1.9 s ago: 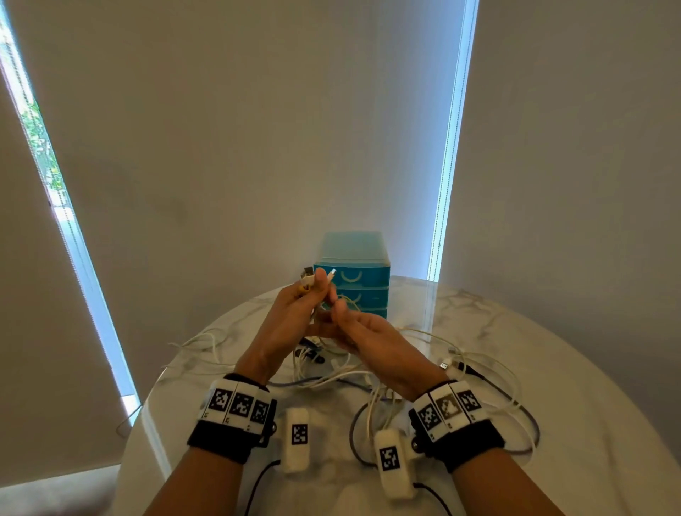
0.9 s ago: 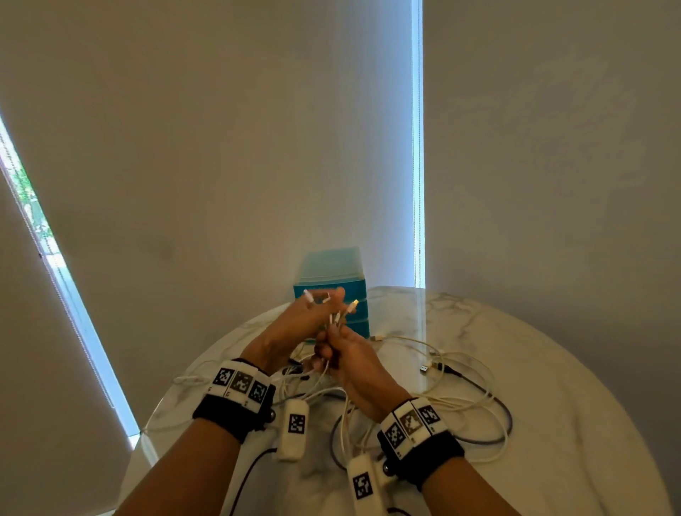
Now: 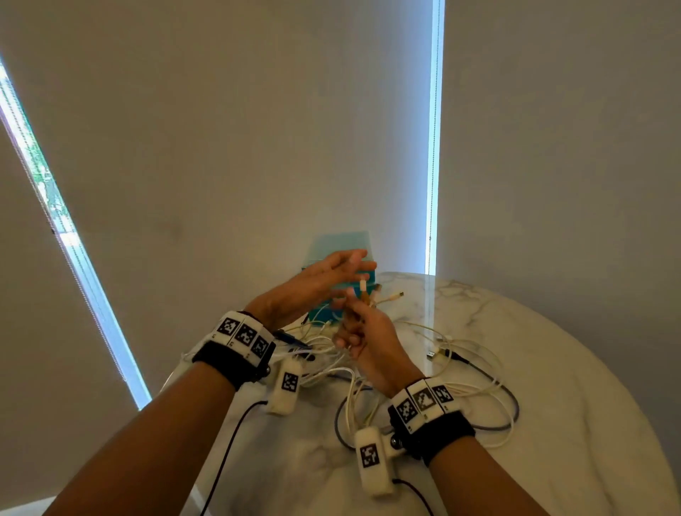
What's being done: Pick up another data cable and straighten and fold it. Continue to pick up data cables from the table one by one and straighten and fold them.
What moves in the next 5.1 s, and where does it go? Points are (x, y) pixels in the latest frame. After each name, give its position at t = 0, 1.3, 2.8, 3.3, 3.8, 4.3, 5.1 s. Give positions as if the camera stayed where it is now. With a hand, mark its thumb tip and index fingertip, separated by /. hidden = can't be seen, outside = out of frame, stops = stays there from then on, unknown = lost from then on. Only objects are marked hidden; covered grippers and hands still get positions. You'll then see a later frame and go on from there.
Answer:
bundle of light-colored data cables: (364, 301) (367, 280) (348, 253) (320, 294) (344, 308) (343, 303) (258, 275)
left hand: (360, 260)/(371, 261) (169, 198)/(158, 179) (168, 305)/(141, 322) (287, 259)/(303, 268) (345, 274)/(337, 328) (341, 280)/(335, 321) (281, 267)/(257, 297)
right hand: (345, 298)/(335, 307) (344, 274)/(353, 297) (328, 217)/(306, 266) (300, 270)/(292, 298) (342, 283)/(342, 307) (363, 269)/(338, 289) (355, 336)/(361, 331)

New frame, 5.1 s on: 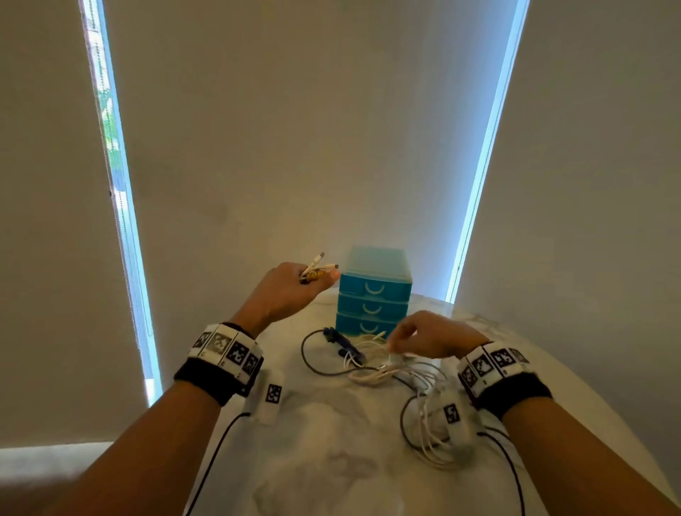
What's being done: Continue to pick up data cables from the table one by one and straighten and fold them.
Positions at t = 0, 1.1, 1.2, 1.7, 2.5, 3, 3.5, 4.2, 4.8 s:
bundle of light-colored data cables: (313, 273) (321, 257) (319, 255) (358, 307) (339, 310) (330, 308) (331, 299) (355, 311) (336, 311)
pale yellow data cable: (378, 349) (416, 213) (386, 237) (396, 301) (385, 358) (368, 306) (434, 293) (389, 341) (378, 381)
left hand: (336, 271)/(307, 294) (339, 243)/(333, 279) (336, 241)/(342, 275) (381, 310)/(377, 323) (359, 311)/(348, 328) (350, 308)/(342, 321) (359, 306)/(342, 300) (378, 320)/(377, 317) (358, 313)/(351, 322)
right hand: (389, 350)/(394, 347) (446, 178)/(436, 181) (420, 223)/(411, 225) (426, 308)/(424, 297) (379, 363)/(371, 365) (383, 310)/(380, 307) (438, 319)/(434, 313) (388, 355)/(392, 338) (370, 377)/(372, 375)

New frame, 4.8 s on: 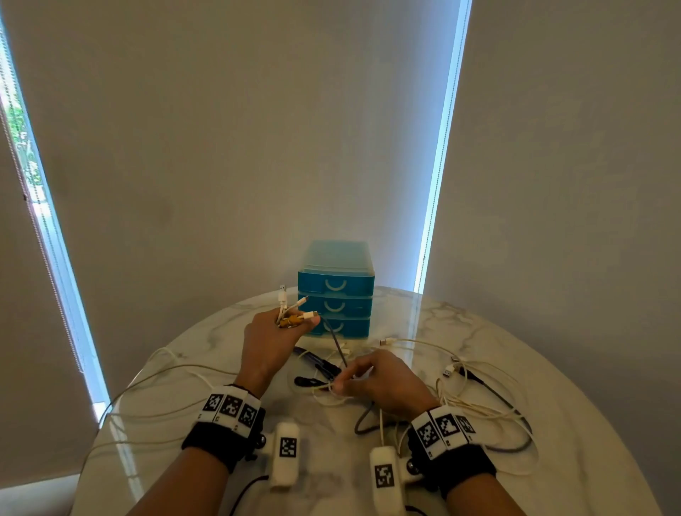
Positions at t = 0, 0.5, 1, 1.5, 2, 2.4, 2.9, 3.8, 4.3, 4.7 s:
bundle of light-colored data cables: (292, 314) (281, 318) (327, 338) (313, 317) (303, 312) (282, 319) (303, 311) (310, 311) (281, 289) (324, 317)
pale yellow data cable: (340, 385) (409, 266) (375, 285) (361, 344) (361, 337) (405, 283) (368, 276) (344, 322) (306, 327) (338, 335)
left hand: (316, 313)/(308, 324) (302, 321)/(296, 325) (348, 353)/(337, 356) (336, 324)/(322, 342) (324, 312)/(314, 332) (305, 321)/(294, 337) (328, 312)/(327, 314) (324, 313)/(336, 297) (302, 291)/(307, 287) (345, 324)/(350, 344)
right hand: (332, 382)/(334, 380) (415, 308)/(409, 308) (383, 315)/(374, 317) (366, 359)/(371, 352) (373, 348)/(370, 343) (423, 308)/(420, 298) (390, 309)/(386, 299) (362, 314)/(337, 322) (350, 328)/(340, 328) (368, 305)/(357, 300)

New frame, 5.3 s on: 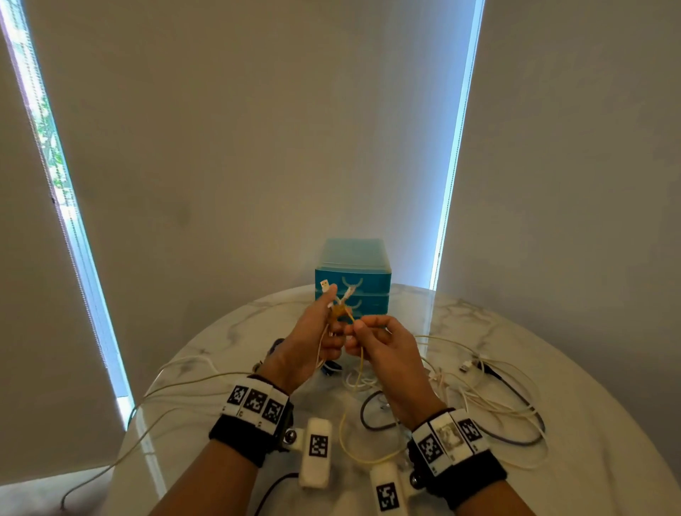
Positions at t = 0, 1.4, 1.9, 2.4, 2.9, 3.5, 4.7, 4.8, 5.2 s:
bundle of light-colored data cables: (333, 303) (331, 290) (294, 283) (272, 275) (335, 301) (311, 290) (328, 302) (328, 302) (272, 285)
pale yellow data cable: (358, 346) (354, 358) (362, 298) (324, 309) (394, 274) (361, 315) (327, 250) (329, 246) (261, 215)
left hand: (334, 283)/(348, 315) (321, 274)/(340, 309) (325, 271)/(319, 291) (280, 267)/(294, 283) (369, 307)/(364, 301) (346, 290)/(339, 286) (349, 298)/(359, 312) (352, 303)/(360, 314) (295, 272)/(304, 280)
right hand: (361, 322)/(361, 320) (338, 335)/(345, 348) (394, 307)/(391, 287) (365, 341)/(354, 335) (406, 309)/(404, 296) (388, 344)/(388, 335) (370, 273)/(375, 273) (370, 266)/(374, 263) (365, 339)/(370, 338)

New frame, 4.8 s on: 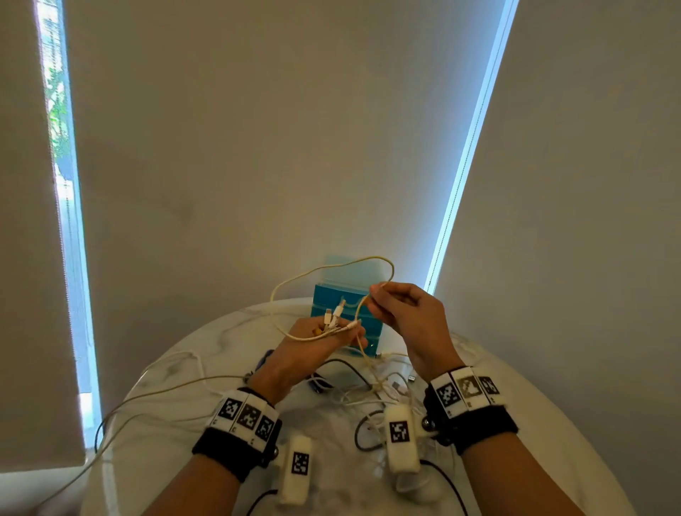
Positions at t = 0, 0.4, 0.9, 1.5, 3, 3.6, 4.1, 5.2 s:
bundle of light-colored data cables: (331, 320) (278, 297) (290, 301) (288, 325) (280, 326) (259, 300) (239, 295) (205, 279)
pale yellow data cable: (338, 266) (276, 227) (295, 237) (380, 261) (326, 330) (383, 283) (365, 312) (431, 248)
left hand: (355, 325)/(361, 336) (303, 287)/(310, 296) (320, 298)/(323, 301) (309, 337)/(293, 345) (302, 319)/(298, 324) (263, 286)/(278, 301) (245, 285)/(259, 293) (198, 258)/(215, 301)
right hand: (377, 290)/(380, 288) (363, 362)/(367, 361) (351, 312)/(347, 320) (463, 277)/(474, 278) (275, 285)/(296, 300) (409, 254)/(389, 266) (381, 277)/(376, 269) (453, 255)/(461, 245)

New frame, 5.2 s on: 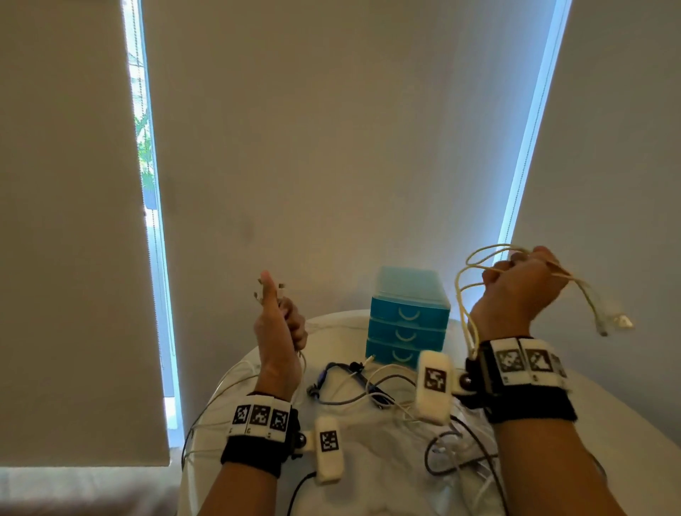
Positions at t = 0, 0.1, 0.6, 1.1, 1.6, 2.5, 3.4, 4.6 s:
bundle of light-colored data cables: (272, 296) (268, 293) (289, 291) (342, 323) (352, 315) (372, 332) (383, 337) (324, 317)
pale yellow data cable: (495, 255) (451, 248) (362, 320) (348, 365) (348, 369) hidden hidden hidden
white data cable: hidden hidden hidden (508, 440) (508, 440) (484, 387) (449, 349) (382, 371)
left hand: (265, 276)/(281, 316) (257, 270)/(279, 311) (309, 271)/(320, 302) (331, 296)/(352, 326) (347, 289)/(357, 325) (405, 330)/(398, 344) (419, 353)/(413, 359) (311, 300)/(340, 321)
right hand: (522, 263)/(530, 251) (467, 260)/(465, 255) (381, 276)/(365, 273) (367, 376)/(358, 348) (364, 368)/(380, 369) (464, 345)/(466, 349) (445, 342)/(430, 338) (380, 404)/(381, 386)

